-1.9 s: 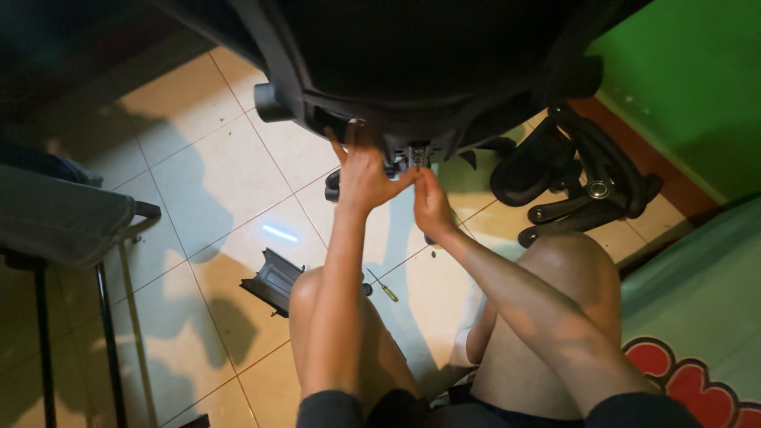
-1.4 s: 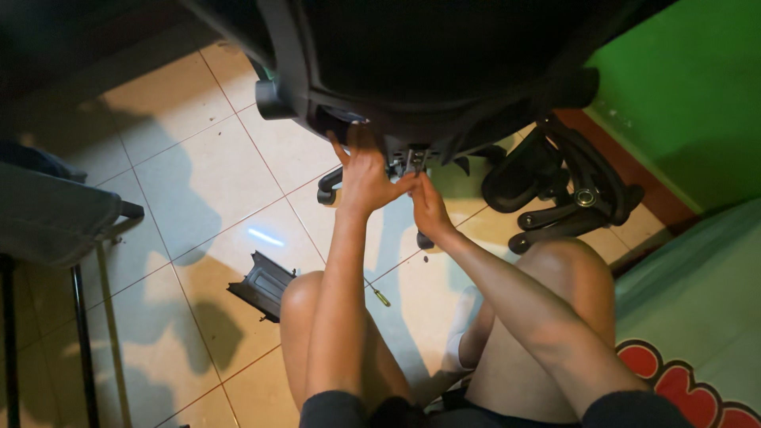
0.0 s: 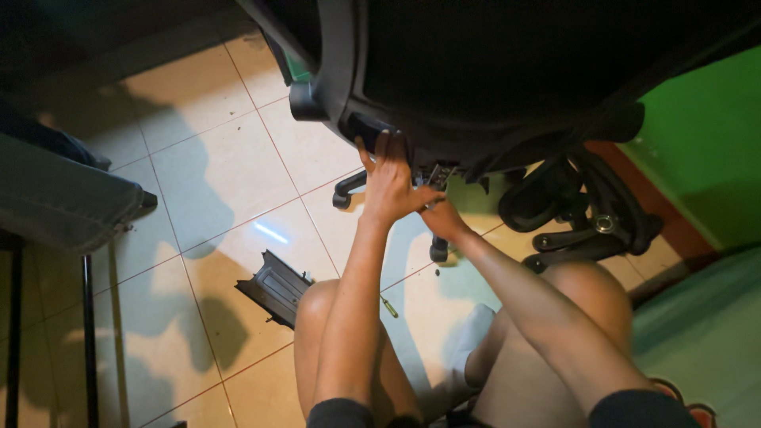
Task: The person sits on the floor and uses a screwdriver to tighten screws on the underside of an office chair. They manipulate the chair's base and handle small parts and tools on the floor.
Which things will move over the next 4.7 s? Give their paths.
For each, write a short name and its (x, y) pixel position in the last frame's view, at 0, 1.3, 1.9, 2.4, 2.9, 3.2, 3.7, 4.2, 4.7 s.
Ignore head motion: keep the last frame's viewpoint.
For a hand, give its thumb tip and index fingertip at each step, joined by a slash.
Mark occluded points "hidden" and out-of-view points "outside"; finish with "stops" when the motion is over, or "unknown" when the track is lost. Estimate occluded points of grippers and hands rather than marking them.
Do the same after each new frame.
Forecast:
black office chair: (461, 95) (458, 92) (460, 94) (458, 98) (456, 99) (454, 99) (446, 90) (451, 86) (488, 144)
long metal hex key: (433, 190) (435, 194) (441, 200) (437, 203) (443, 200) (439, 202) (433, 197) (421, 202) (425, 209)
left hand: (441, 198)/(400, 134) (445, 202)/(413, 143) (447, 204)/(408, 142) (443, 203)/(407, 140) (445, 202)/(407, 141) (439, 206)/(399, 143) (429, 194)/(386, 123) (424, 195)/(384, 124) (448, 255)/(422, 200)
right hand: (419, 204)/(411, 199) (421, 203)/(424, 200) (425, 206)/(434, 200) (417, 205)/(424, 188) (437, 208)/(439, 201) (426, 208)/(426, 203) (428, 199)/(423, 209) (420, 204)/(415, 212) (425, 204)/(419, 214)

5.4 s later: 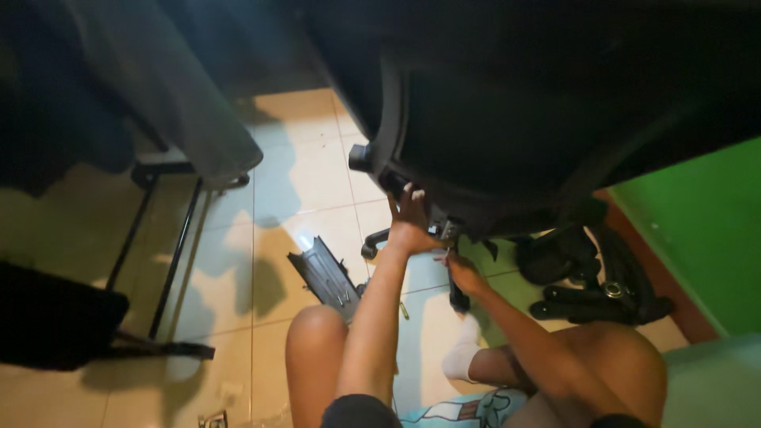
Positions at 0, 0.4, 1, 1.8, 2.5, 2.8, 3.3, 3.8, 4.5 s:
long metal hex key: (453, 250) (448, 244) (453, 252) (474, 246) (486, 227) hidden hidden hidden hidden
left hand: (449, 249)/(421, 192) (447, 245)/(426, 185) (445, 243)/(427, 185) (452, 245)/(429, 192) (468, 248)/(441, 200) (456, 247)/(441, 199) (436, 201)/(440, 191) (435, 219)/(417, 192) (462, 246)/(452, 246)
right hand: (447, 249)/(443, 262) (443, 244)/(446, 261) (453, 254)/(454, 260) (526, 247)/(514, 254) (524, 208)/(511, 222) (500, 214)/(499, 232) (448, 222)/(448, 227) (379, 230)/(383, 225) (445, 253)/(428, 258)

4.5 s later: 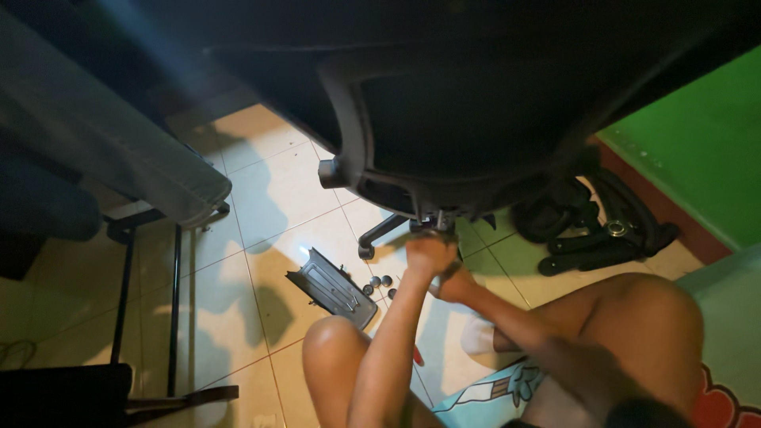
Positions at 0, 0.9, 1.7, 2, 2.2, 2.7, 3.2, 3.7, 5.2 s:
black office chair: (458, 133) (454, 135) (452, 129) (452, 129) (452, 129) (452, 129) (452, 129) (468, 123) (468, 105)
long metal hex key: hidden (456, 235) (466, 231) (461, 229) (459, 231) (440, 231) (429, 229) (438, 234) (407, 255)
left hand: (453, 239)/(443, 240) (440, 231)/(442, 232) (443, 224)/(448, 226) (444, 225)/(450, 226) (442, 229)/(448, 225) (445, 226)/(446, 224) (421, 246)/(422, 231) (415, 205)/(376, 188) (459, 229)/(428, 184)
right hand: (438, 250)/(422, 258) (482, 227)/(473, 240) (491, 219)/(478, 224) (474, 225)/(470, 226) (466, 243)/(459, 233) (459, 226)/(445, 233) (456, 228)/(448, 231) (467, 224)/(458, 224) (471, 235)/(461, 220)

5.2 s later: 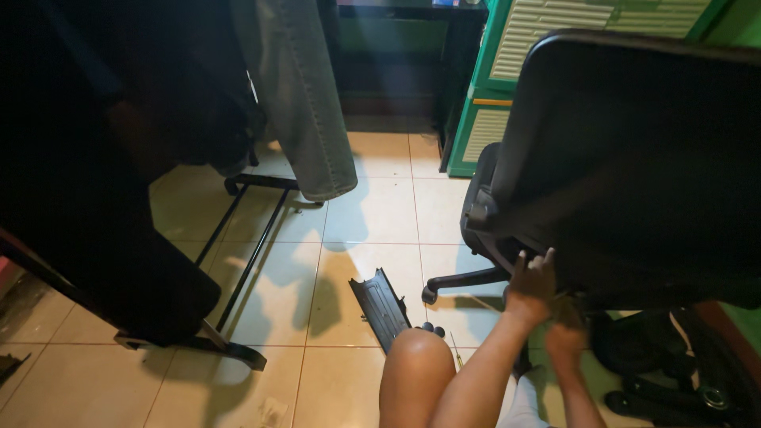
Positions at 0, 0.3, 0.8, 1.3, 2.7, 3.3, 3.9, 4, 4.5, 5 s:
black office chair: (606, 200) (608, 198) (602, 204) (612, 211) (623, 231) (628, 231) (629, 236) (632, 235) (638, 232) (648, 226)
long metal hex key: (490, 304) (489, 302) (491, 299) (498, 304) (574, 319) (575, 321) (571, 320) (604, 331) (601, 323) (583, 312)
left hand: (560, 298)/(551, 245) (578, 298)/(553, 247) (571, 304)/(552, 255) (577, 313)/(557, 278) (561, 303)/(549, 252) (565, 306)/(542, 253) (570, 304)/(553, 254) (574, 301)/(551, 249) (571, 300)/(551, 255) (549, 310)/(554, 309)
right hand: (561, 313)/(557, 295) (560, 307)/(569, 291) (564, 321)/(569, 301) (557, 317)/(553, 311) (557, 321)/(557, 324) (555, 323)/(558, 333) (560, 314)/(555, 316) (563, 321)/(569, 323) (633, 330)/(626, 320) (611, 316)/(600, 312)

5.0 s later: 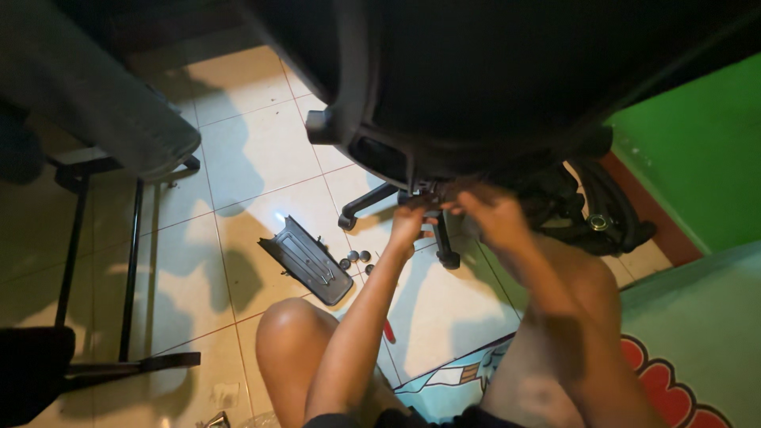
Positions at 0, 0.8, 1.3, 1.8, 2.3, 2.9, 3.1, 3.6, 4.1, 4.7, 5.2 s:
left hand: (426, 205)/(432, 200) (428, 210)/(431, 215) (440, 198)/(440, 193) (448, 194)/(448, 196) (450, 195)/(446, 195) (444, 194)/(445, 190) stops
right hand: (465, 200)/(459, 198) (444, 209)/(441, 201) (450, 213)/(448, 204) (452, 209)/(450, 204) (449, 212)/(447, 207) (446, 207)/(445, 201) (447, 206)/(446, 200) (448, 203)/(445, 204) (446, 203)/(444, 198) (446, 206)/(444, 203) (444, 212)/(451, 200)

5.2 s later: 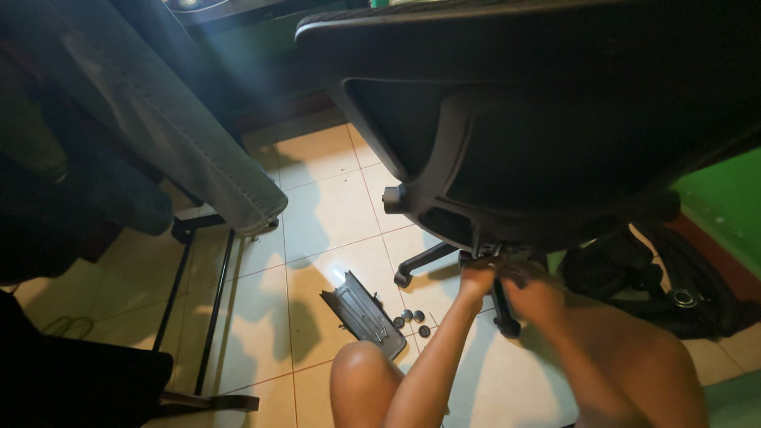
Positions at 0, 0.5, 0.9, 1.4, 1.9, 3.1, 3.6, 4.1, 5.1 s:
black office chair: (521, 170) (521, 170) (521, 170) (521, 170) (521, 170) (521, 170) (521, 170) (537, 187) (545, 180)
long metal hex key: (502, 269) (537, 272) (530, 267) (525, 268) (548, 266) (505, 272) (509, 282) stops
left hand: (501, 259)/(504, 260) (507, 261)/(508, 261) (503, 260)/(509, 262) (500, 265)/(508, 260) (501, 265)/(507, 261) (503, 270)/(504, 262) (506, 269)/(491, 253) (510, 269)/(507, 265) (529, 266)/(512, 246)
right hand: (504, 277)/(511, 266) (584, 268)/(588, 266) (577, 263)/(571, 263) (579, 249)/(567, 248) (527, 271)/(524, 266) (514, 275)/(509, 266) (519, 287)/(511, 274) (520, 289)/(516, 273) (516, 271)/(523, 257)

